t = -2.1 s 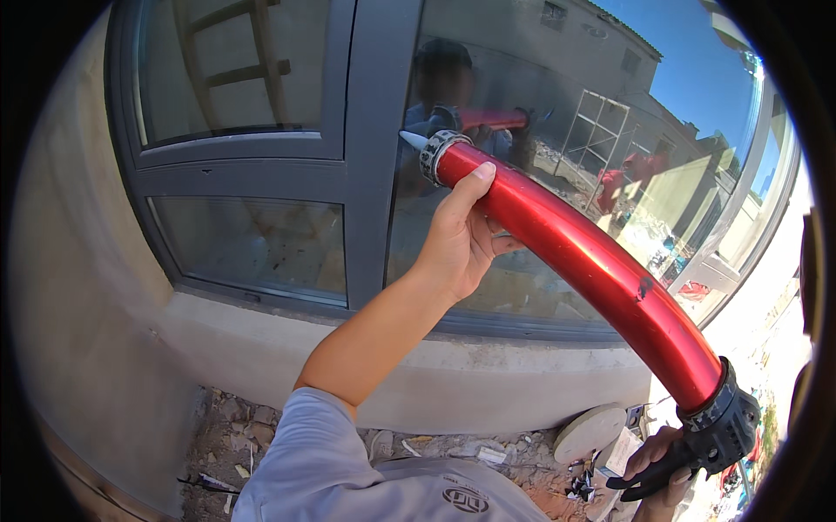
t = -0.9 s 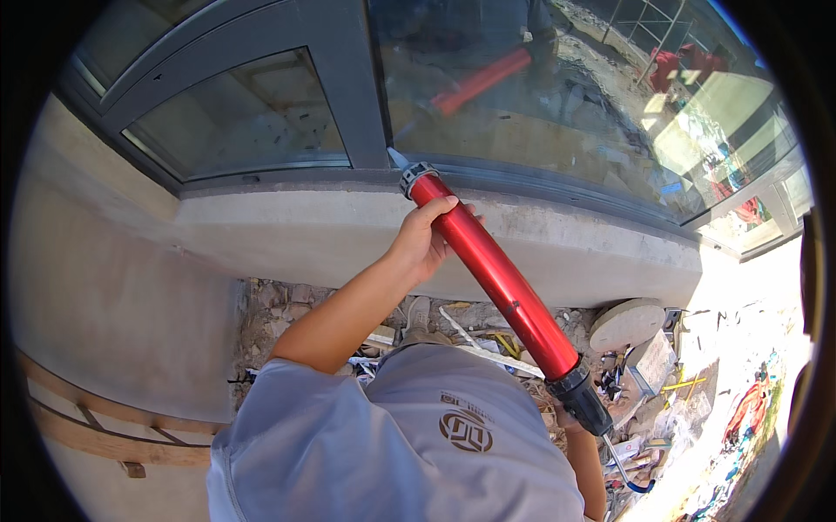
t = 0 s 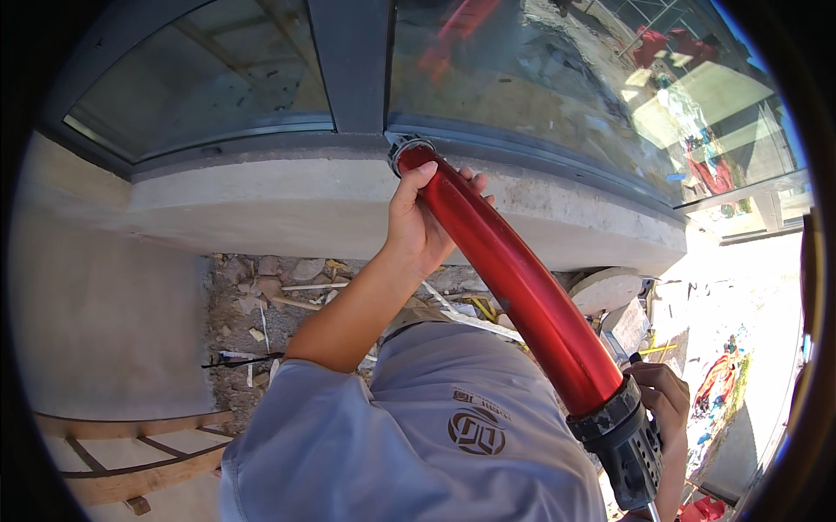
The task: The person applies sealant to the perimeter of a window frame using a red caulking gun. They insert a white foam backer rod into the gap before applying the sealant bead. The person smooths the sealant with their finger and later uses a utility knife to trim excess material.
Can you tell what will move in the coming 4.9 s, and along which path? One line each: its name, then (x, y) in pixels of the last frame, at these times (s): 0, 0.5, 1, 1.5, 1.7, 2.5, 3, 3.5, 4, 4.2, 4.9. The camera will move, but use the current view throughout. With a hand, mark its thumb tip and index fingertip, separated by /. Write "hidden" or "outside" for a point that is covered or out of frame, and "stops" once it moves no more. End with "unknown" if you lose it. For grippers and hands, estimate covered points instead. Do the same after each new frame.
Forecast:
red caulking gun: (525, 290) (522, 277) (617, 272) (680, 307) (695, 312) (709, 314) (716, 319) (700, 405) (716, 402) (771, 400) hidden
left hand: (429, 164)/(454, 169) (425, 154)/(468, 161) (526, 163)/(561, 181) (629, 202)/(641, 221) (652, 214)/(657, 229) (699, 245)/(693, 254) (694, 240)/(694, 251) (717, 303)/(710, 319) (755, 335)/(739, 343) unknown
right hand: (620, 412)/(634, 395) (664, 464)/(686, 440) (706, 440)/(734, 421) (723, 415)/(739, 408) (726, 405)/(736, 403) (707, 404)/(714, 397) (728, 420)/(722, 401) (649, 499)/(650, 485) outside/(652, 481) outside/(694, 484) unknown

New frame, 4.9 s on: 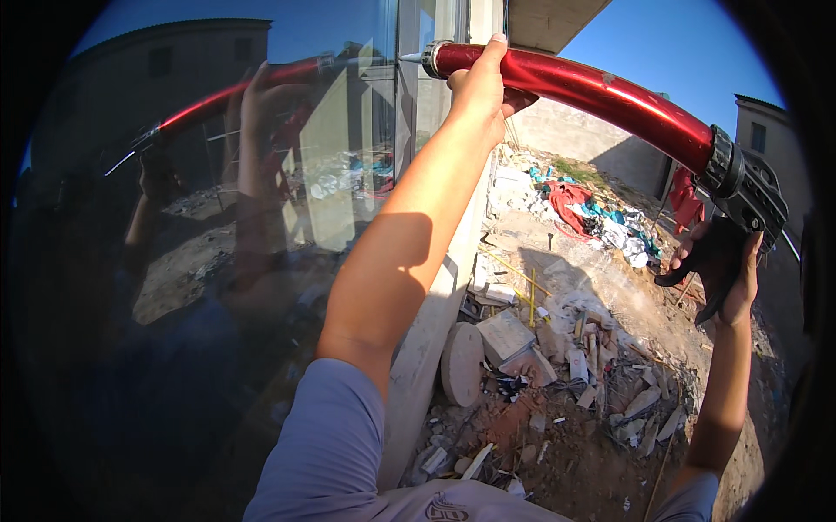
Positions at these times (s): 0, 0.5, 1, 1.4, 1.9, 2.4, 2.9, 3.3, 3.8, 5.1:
red caulking gun: (614, 100) (613, 98) (606, 106) (594, 141) (551, 208) (502, 317) (486, 356) (473, 383) (478, 383) (604, 403)
left hand: (496, 39)/(509, 55) (493, 34)/(506, 48) (493, 48)/(502, 65) (489, 78)/(498, 97) (465, 143)/(471, 159) (456, 245)/(452, 250) (441, 293)/(436, 300) (436, 321)/(427, 327) (434, 326)/(427, 334) (570, 356)/(571, 370)
right hand: (761, 231)/(705, 223) (759, 226)/(694, 231) (754, 235)/(693, 254) (741, 270)/(680, 286) (682, 346)/(636, 353) (579, 444)/(561, 417) (540, 462)/(532, 442) (513, 474)/(514, 456) (565, 464)/(541, 447) (659, 476)/(640, 475)

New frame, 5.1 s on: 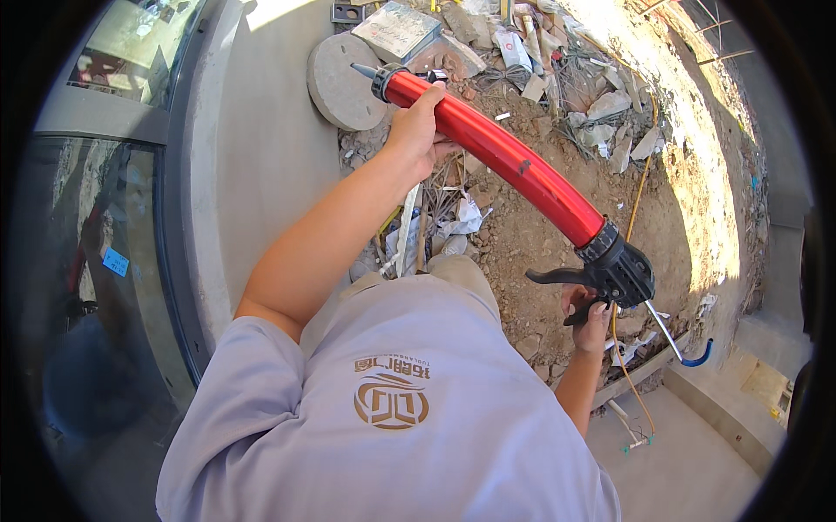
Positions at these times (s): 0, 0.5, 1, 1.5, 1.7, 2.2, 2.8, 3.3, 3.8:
red caulking gun: (513, 162) (533, 114) outside outside outside (479, 18) (522, 61) (504, 76) (510, 72)
left hand: (439, 85)/(452, 102) (437, 38)/(447, 58) outside outside outside/(366, 7) (221, 84)/(175, 113) (232, 47)/(190, 73) (237, 22)/(194, 43) outside
right hand: (599, 304)/(580, 272) (612, 232)/(595, 212) (584, 78)/(568, 73) outside outside (512, 5)/(517, 6) (552, 50)/(565, 49) (539, 74)/(551, 74) (540, 73)/(556, 75)

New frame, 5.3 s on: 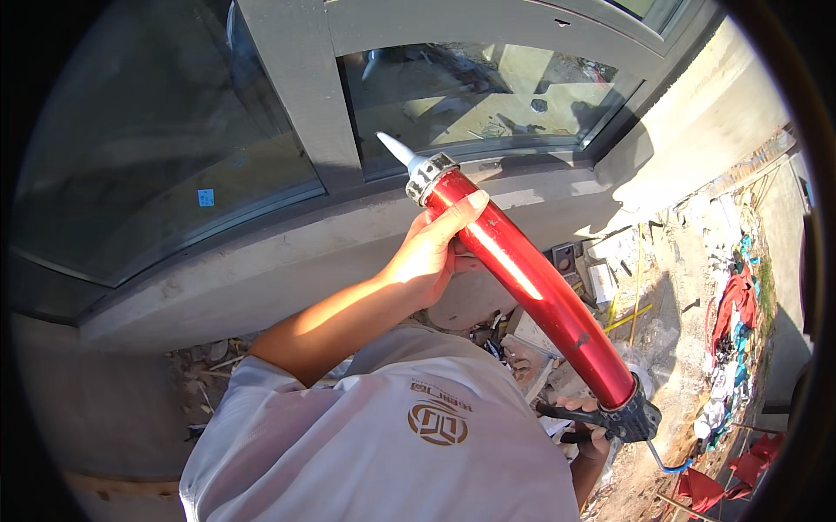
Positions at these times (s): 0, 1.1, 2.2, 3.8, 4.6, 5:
red caulking gun: (546, 295) (544, 226) (523, 255) (465, 290) (571, 267) (630, 262)
left hand: (473, 195)/(484, 210) (458, 102)/(475, 131) (444, 160)/(458, 182) (397, 201)/(431, 210) (494, 183)/(515, 196) (558, 173)/(568, 188)
right hand: (602, 434)/(583, 406) (611, 414)/(588, 382) (603, 395)/(577, 385) (596, 417)/(613, 394) (662, 388)/(673, 374) (689, 376)/(709, 347)

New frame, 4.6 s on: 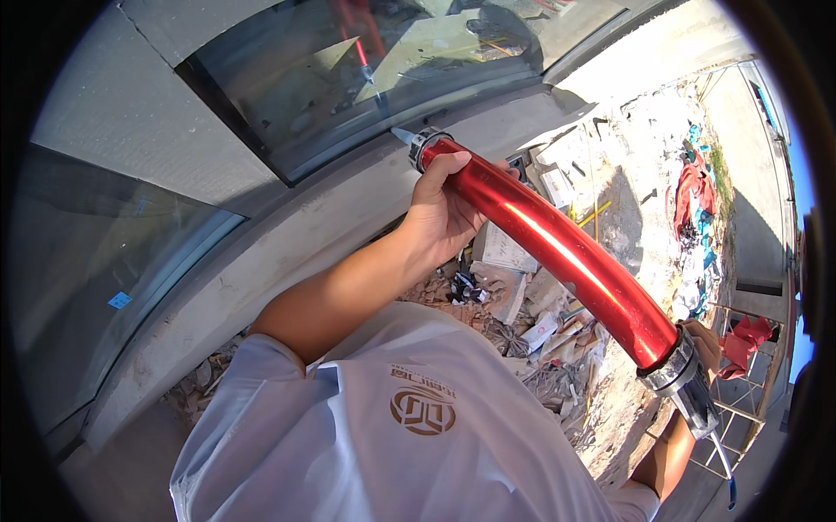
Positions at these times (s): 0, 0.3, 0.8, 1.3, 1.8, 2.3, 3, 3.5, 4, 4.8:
red caulking gun: (571, 253) (622, 220) (644, 195) (636, 197) (637, 240) (564, 268) (468, 278) (417, 259) (450, 289) (470, 292)
left hand: (459, 155)/(484, 161) (529, 120)/(539, 133) (583, 105)/(586, 116) (581, 100)/(586, 113) (598, 127)/(603, 144) (605, 210)/(593, 209) (494, 219)/(490, 222) (421, 202)/(446, 183) (517, 280)/(517, 248) (541, 333)/(532, 291)
right hand: (666, 364)/(675, 346) (684, 331)/(699, 295) (683, 302)/(703, 285) (676, 334)/(678, 304) (646, 373)/(661, 353) (566, 399)/(551, 353) (515, 378)/(512, 347) (485, 350)/(481, 323) (475, 360)/(490, 335) (490, 336)/(486, 320)

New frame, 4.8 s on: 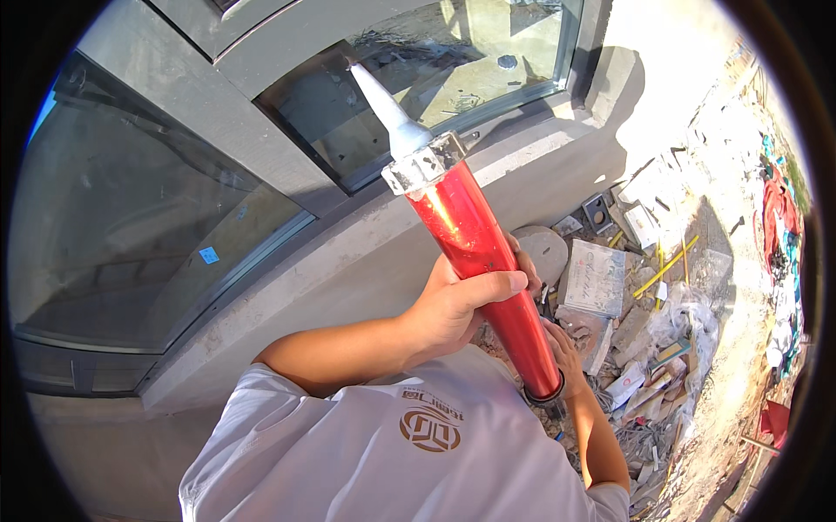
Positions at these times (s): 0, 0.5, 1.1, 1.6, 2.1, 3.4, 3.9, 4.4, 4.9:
red caulking gun: (496, 284) (436, 257) (426, 255) (420, 251) (414, 250) (425, 248) (515, 210) (613, 169) (653, 152)
left hand: (518, 282)/(514, 246) (405, 201)/(404, 197) (386, 185)/(387, 178) (377, 180)/(380, 174) (371, 177)/(378, 178) (398, 158)/(400, 170) (503, 106)/(491, 115) (608, 73)/(597, 82) (643, 63)/(632, 70)
right hand: (543, 357)/(535, 335) (553, 331)/(552, 313) (563, 331)/(557, 322) (559, 331)/(554, 321) (555, 331)/(552, 321) (546, 342)/(551, 327) (593, 321)/(607, 306) (661, 279)/(669, 275) (685, 269)/(697, 265)

